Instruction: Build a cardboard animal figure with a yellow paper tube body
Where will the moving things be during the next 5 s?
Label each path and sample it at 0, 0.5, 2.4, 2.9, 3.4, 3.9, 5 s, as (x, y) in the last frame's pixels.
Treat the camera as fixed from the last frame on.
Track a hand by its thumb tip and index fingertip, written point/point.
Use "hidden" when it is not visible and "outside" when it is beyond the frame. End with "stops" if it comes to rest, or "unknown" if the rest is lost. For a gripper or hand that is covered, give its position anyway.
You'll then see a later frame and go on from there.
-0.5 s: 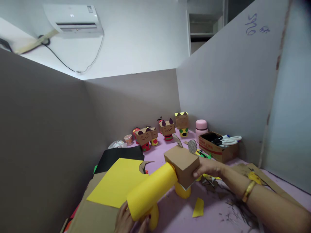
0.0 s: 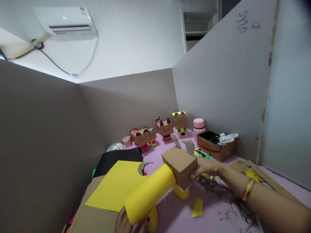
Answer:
cardboard animal figure with yellow tube body: (162, 181) (164, 180) (163, 178) (168, 180) (169, 184) (166, 187) (165, 189)
yellow hot glue gun: (253, 176) (253, 176) (264, 191) (243, 202) (215, 218) outside outside
right hand: (194, 183)/(177, 162) (196, 184)/(178, 164) (272, 201)/(264, 191) unknown

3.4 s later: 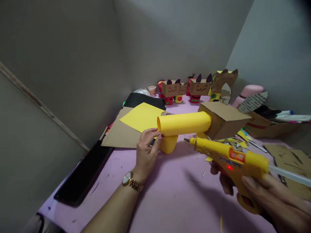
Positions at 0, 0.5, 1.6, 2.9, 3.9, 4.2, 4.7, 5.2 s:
cardboard animal figure with yellow tube body: (198, 122) (195, 123) (195, 123) (195, 124) (196, 122) (194, 122) (189, 123) (189, 123)
yellow hot glue gun: (237, 160) (197, 155) (190, 156) (198, 156) (222, 161) (229, 158) (239, 153) (245, 149)
left hand: (161, 137)/(164, 134) (163, 136)/(164, 134) (162, 137)/(165, 135) (162, 137)/(165, 135) (167, 142)/(164, 134) (167, 144)/(167, 137) (165, 141)/(164, 138) (165, 141)/(166, 136)

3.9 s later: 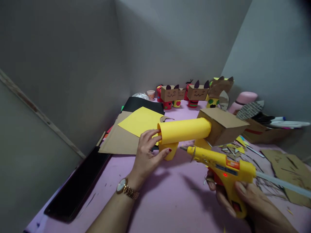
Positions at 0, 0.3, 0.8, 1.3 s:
cardboard animal figure with yellow tube body: (197, 129) (195, 129) (190, 129) (190, 128)
yellow hot glue gun: (226, 170) (230, 168) (234, 164) (238, 161)
right hand: (233, 182)/(212, 175) (236, 178)/(216, 177) (242, 173)/(222, 174) (243, 167)/(223, 170)

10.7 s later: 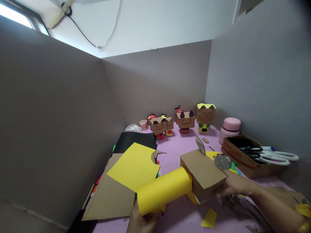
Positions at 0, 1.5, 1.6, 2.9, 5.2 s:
cardboard animal figure with yellow tube body: (178, 183) (178, 168) (178, 170) (183, 181) (186, 185)
right hand: (217, 203)/(201, 183) (213, 193)/(209, 156) (213, 193)/(211, 156) (214, 198)/(207, 184) unknown

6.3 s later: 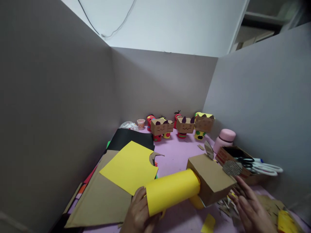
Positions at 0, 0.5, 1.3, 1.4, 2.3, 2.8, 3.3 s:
right hand: (234, 194)/(234, 178) (215, 194)/(234, 177) (217, 198)/(225, 182) (217, 198)/(225, 182) unknown

